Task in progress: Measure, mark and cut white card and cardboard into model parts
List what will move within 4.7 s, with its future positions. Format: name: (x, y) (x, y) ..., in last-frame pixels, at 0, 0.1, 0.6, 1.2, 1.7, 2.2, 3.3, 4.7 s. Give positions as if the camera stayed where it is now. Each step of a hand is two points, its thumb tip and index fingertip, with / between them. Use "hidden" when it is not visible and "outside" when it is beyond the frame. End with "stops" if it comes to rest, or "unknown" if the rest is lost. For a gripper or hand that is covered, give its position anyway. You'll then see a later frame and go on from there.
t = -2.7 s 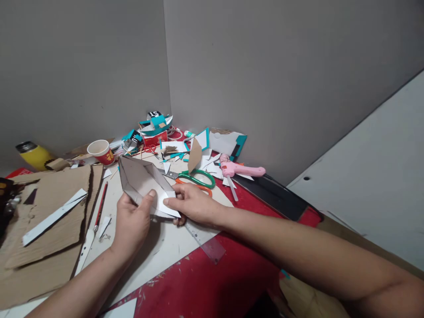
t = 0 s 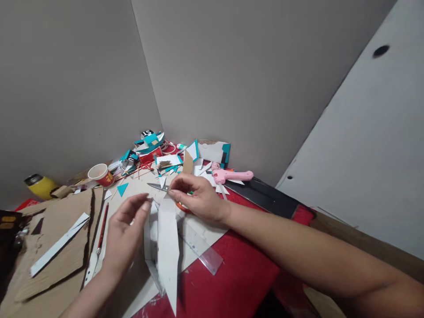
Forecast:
flat pointed white card piece: (168, 249) (166, 252) (141, 232) (141, 237) (115, 246) (121, 252) (117, 257) (125, 255)
orange and green handled scissors: (170, 192) (170, 192) (174, 193) (170, 185) (166, 205) (168, 213) (167, 217) hidden
left hand: (152, 204)/(150, 197) (164, 212)/(163, 212) (134, 198)/(130, 199) (126, 198)/(127, 198) (103, 195)/(108, 195) (109, 197)/(118, 192) (109, 197)/(119, 198) (113, 198)/(123, 208)
right hand: (169, 193)/(172, 195) (168, 196)/(171, 197) (193, 200)/(187, 196) (176, 199)/(181, 194) (167, 221)/(174, 214) (167, 230)/(175, 223) (166, 231)/(175, 226) unknown

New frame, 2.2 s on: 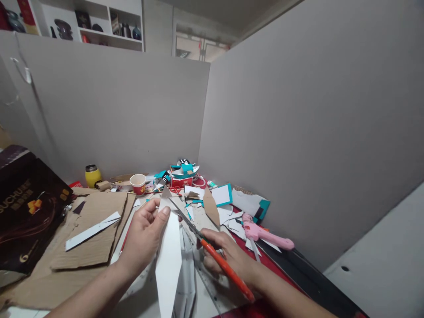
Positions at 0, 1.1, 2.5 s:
left hand: (173, 206)/(172, 204) (173, 206)/(173, 209) (175, 208)/(173, 220)

